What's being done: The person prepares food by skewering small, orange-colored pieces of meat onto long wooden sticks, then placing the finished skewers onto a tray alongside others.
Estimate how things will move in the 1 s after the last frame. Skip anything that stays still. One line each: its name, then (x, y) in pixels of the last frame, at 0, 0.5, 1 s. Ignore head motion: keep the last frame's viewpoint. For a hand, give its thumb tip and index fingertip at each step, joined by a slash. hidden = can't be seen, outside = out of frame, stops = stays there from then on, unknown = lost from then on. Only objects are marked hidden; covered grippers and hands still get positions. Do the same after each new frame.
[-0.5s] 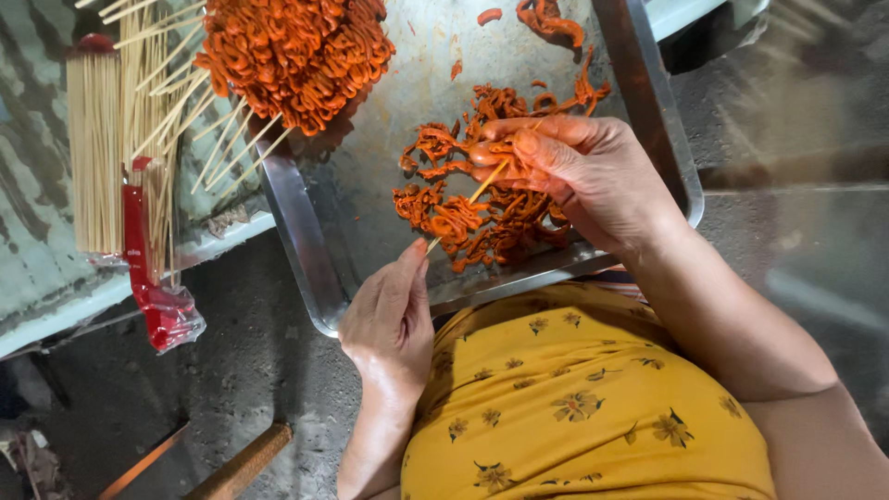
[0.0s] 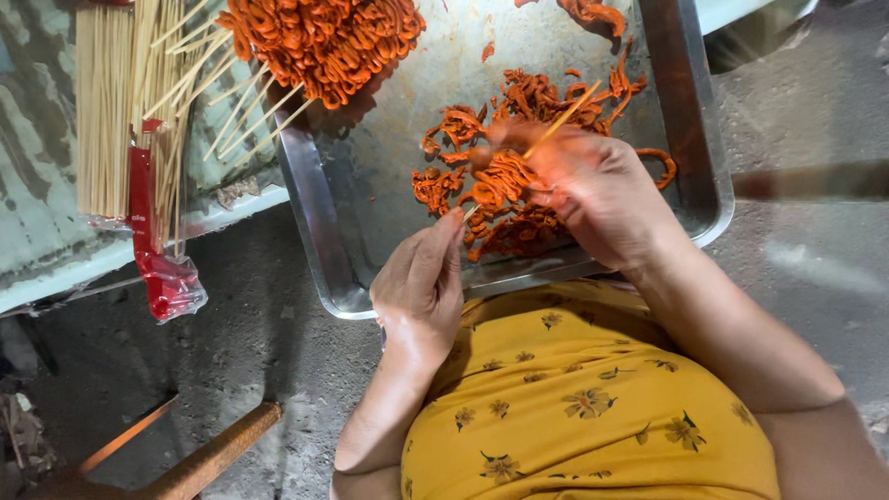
wooden skewer with orange meat: (503, 178) (494, 182) (446, 184)
left hand: (460, 233)/(451, 212) (453, 233)/(448, 215) (430, 241)/(426, 211)
right hand: (542, 158)/(528, 154) (517, 192)/(504, 158) (575, 189)/(579, 146)

